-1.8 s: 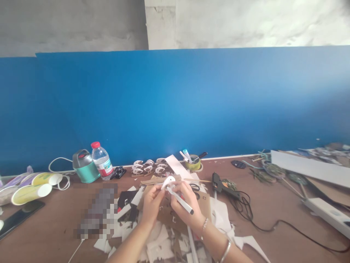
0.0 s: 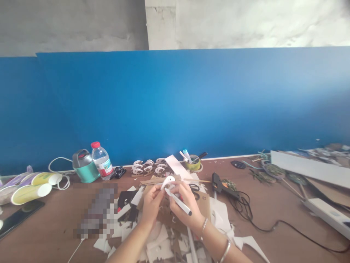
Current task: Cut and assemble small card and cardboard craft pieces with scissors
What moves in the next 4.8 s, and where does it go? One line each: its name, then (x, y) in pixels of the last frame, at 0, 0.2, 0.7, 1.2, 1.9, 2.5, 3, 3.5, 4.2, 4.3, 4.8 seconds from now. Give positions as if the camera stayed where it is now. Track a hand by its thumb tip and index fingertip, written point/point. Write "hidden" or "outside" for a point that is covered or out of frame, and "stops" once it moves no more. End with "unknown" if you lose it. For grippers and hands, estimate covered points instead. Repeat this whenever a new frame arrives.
right hand: (175, 197)/(171, 196) (175, 198)/(172, 196) (176, 197)/(173, 196) (176, 196)/(173, 195) (177, 197)/(175, 195) (177, 195)/(176, 194) (177, 195)/(176, 195) (178, 196)/(177, 195) stops

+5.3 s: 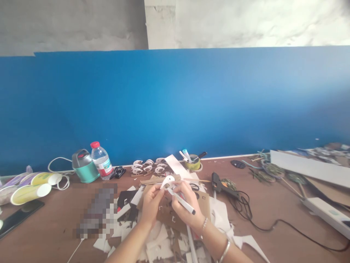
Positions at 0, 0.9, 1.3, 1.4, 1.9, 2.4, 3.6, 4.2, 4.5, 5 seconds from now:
white marker pen: (183, 202) (180, 202) (180, 203) (180, 203) (180, 203) (180, 203) (182, 203) (183, 202) (183, 202) (191, 197)
right hand: (177, 198)/(175, 196) (176, 198)/(171, 197) (176, 200)/(172, 197) (176, 199)/(172, 198) (176, 199)/(173, 198) (177, 200)/(173, 197) (178, 199)/(175, 197) (178, 199)/(175, 196) (178, 198)/(176, 196) (183, 188)/(181, 186)

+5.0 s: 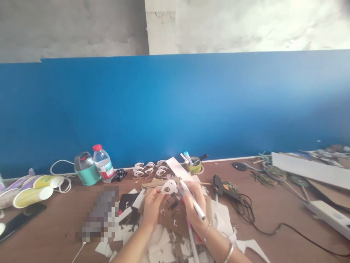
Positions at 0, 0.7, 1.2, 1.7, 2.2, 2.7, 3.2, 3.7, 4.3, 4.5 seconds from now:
white marker pen: (192, 200) (183, 197) (180, 202) (180, 199) (185, 198) (179, 207) (189, 196) (187, 199) (204, 179) (194, 181)
white card cutout with oval hole: (170, 188) (165, 187) (168, 189) (165, 186) (166, 186) (166, 184) (168, 185) (169, 184) (163, 186) (165, 192)
left hand: (165, 190)/(166, 188) (166, 191)/(168, 188) (170, 194)/(169, 198) (165, 190)/(165, 196) (165, 191)/(165, 197) (172, 195)/(171, 194) (168, 191)/(169, 191) (168, 191)/(168, 192) (160, 189)/(161, 186) (160, 195)/(161, 191)
right hand: (185, 191)/(182, 188) (177, 197)/(174, 186) (177, 202)/(171, 191) (177, 200)/(173, 188) (179, 194)/(177, 187) (177, 202)/(170, 198) (182, 188)/(181, 187) (180, 194)/(178, 191) (196, 176)/(192, 173) (192, 183)/(191, 175)

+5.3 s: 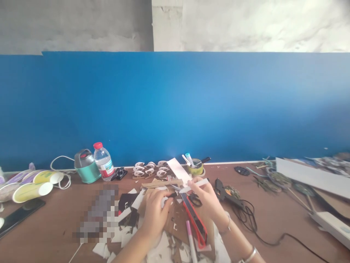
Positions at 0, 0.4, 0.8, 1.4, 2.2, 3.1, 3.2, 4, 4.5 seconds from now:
white marker pen: (194, 186) (193, 190) (192, 192) (186, 190) (173, 219) stops
black pen cap: (172, 195) (173, 197) (174, 197) (172, 193) hidden (158, 219) stops
black-handled scissors: (192, 197) (192, 197) (192, 197) (192, 197) (183, 191) (191, 196) (192, 195) (175, 201) (171, 203)
left hand: (170, 198)/(172, 198) (171, 198)/(173, 196) (173, 194)/(171, 199) (170, 194)/(172, 196) (168, 199)/(174, 195) (167, 194)/(167, 194) (168, 192)/(165, 190) (162, 187)/(163, 189) (163, 189)/(164, 191)
right hand: (189, 181)/(192, 190) (185, 188)/(188, 194) (185, 191)/(187, 196) (188, 186)/(190, 193) (191, 197)/(186, 200) (200, 201)/(192, 198) (202, 202)/(195, 201) (168, 206)/(174, 202) (165, 211)/(170, 207)

